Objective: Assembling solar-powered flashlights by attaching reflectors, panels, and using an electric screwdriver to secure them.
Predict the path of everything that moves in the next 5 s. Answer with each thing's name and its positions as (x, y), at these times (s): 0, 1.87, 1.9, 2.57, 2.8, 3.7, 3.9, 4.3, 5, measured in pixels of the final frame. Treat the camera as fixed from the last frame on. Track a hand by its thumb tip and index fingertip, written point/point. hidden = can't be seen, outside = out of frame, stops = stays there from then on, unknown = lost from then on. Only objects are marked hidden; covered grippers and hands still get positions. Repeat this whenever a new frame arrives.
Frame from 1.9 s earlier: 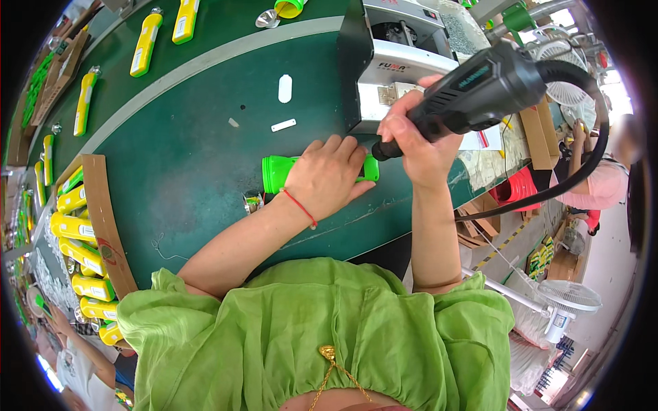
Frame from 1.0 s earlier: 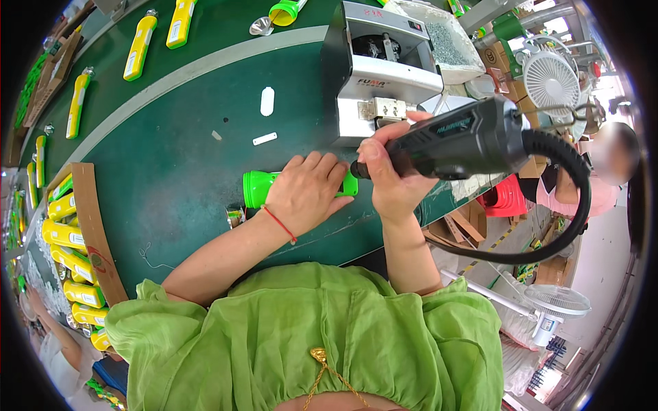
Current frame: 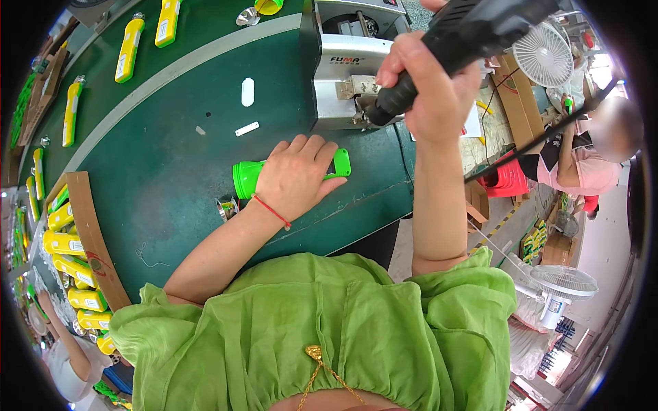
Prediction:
black electric screwdriver: (468, 36) (486, 58) (471, 49) (446, 78) (450, 82) (480, 66) (475, 72) (463, 159) (359, 95)
green and yellow solar flashlight: (291, 173) (328, 154) (331, 153) (346, 153) (347, 151) (346, 146) (346, 145) (340, 148) (357, 138)
left hand: (339, 181)/(333, 150) (296, 181)/(295, 141) (301, 181)/(299, 141) (326, 177)/(318, 141) (325, 176)/(317, 140) (318, 169)/(312, 135) (318, 168)/(313, 134) (320, 170)/(313, 134) (301, 166)/(300, 137)
right hand: (404, 46)/(426, 8) (425, 46)/(453, 1) (422, 41)/outside (368, 81)/(404, 39) (350, 82)/(392, 52) (415, 51)/(446, 8) (432, 69)/(450, 22) (387, 140)/(440, 87) (312, 132)/(360, 88)

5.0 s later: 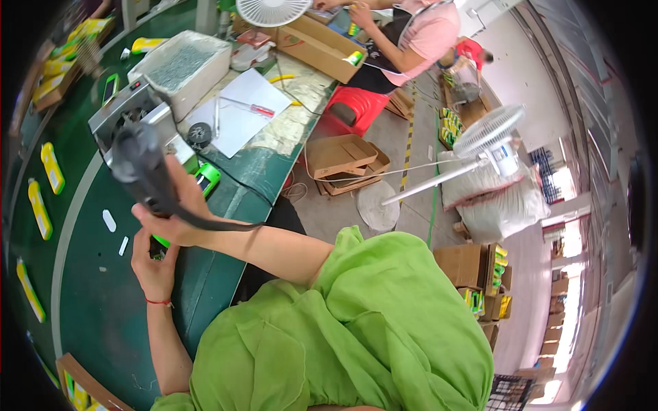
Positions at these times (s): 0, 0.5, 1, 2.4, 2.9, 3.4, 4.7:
black electric screwdriver: (147, 173) (177, 94) (231, 141) (219, 156) (209, 170) (192, 169) (178, 183)
green and yellow solar flashlight: (195, 192) (159, 243) (86, 234) (164, 255) (160, 254) (165, 254) (148, 274)
left hand: (176, 243)/(160, 223) (158, 274)/(139, 253) (91, 287)/(99, 265) (162, 296)/(136, 270) (158, 293)/(133, 268) (163, 291)/(138, 267) (149, 309)/(125, 289)
right hand: (140, 218)/(144, 168) (139, 194)/(152, 143) (222, 180)/(207, 108) (171, 197)/(191, 123) (167, 207)/(172, 156) (159, 208)/(164, 155) (148, 238)/(155, 148)

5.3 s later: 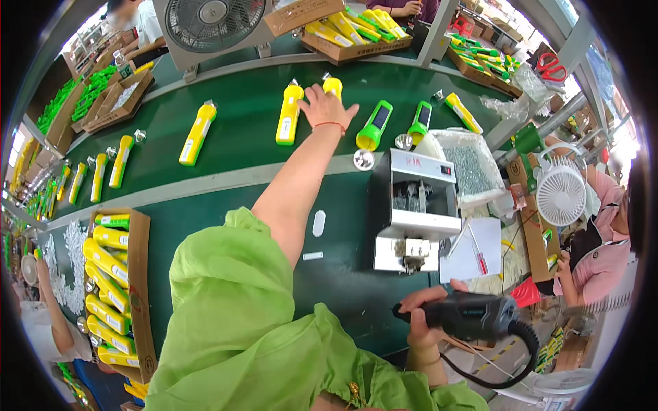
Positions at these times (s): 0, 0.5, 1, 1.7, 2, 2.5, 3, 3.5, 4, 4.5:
black electric screwdriver: (463, 315) (468, 308) (499, 280) (489, 315) (495, 323) (486, 334) (475, 342) (470, 342) (466, 337) (466, 297)
green and yellow solar flashlight: (332, 95) (286, 124) (212, 254) (307, 321) (346, 331) (349, 336) (346, 331) (343, 327) (341, 321) (336, 318)
green and yellow solar flashlight: (289, 114) (260, 122) (184, 235) (157, 248) stops
left hand: (361, 116)/(334, 104) (288, 150)/(267, 133) (194, 261)/(196, 239) (308, 301)/(338, 284) (365, 322)/(376, 295) (377, 327)/(371, 321) (377, 324)/(368, 319) (377, 324)/(367, 318) (379, 321)/(369, 317) (366, 319)/(360, 294)
right hand: (413, 311)/(454, 280) (419, 306)/(461, 271) (452, 286)/(484, 245) (443, 315)/(484, 272) (455, 323)/(496, 279) (445, 334)/(488, 285) (458, 348)/(497, 291) (451, 344)/(494, 288) (454, 339)/(495, 285) (429, 290)/(473, 254)

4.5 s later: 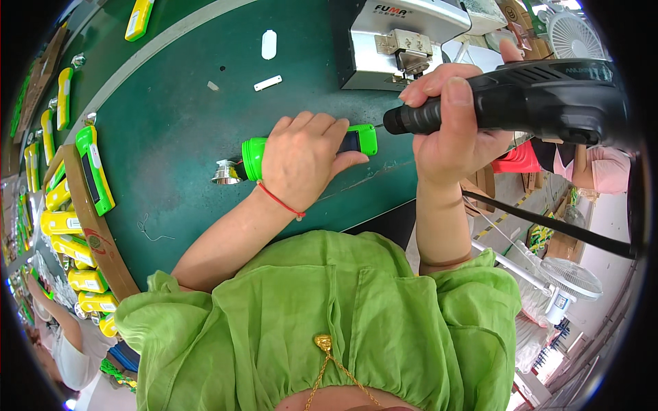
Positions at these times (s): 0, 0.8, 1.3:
black electric screwdriver: (514, 101) (502, 124) (573, 100)
green and yellow solar flashlight: (309, 150) (312, 152) (315, 126)
left hand: (359, 160)/(343, 125) (357, 167)/(347, 129) (362, 137)/(350, 102)
right hand: (457, 80)/(505, 43) (402, 102)/(466, 70) (530, 55)/(572, 46)

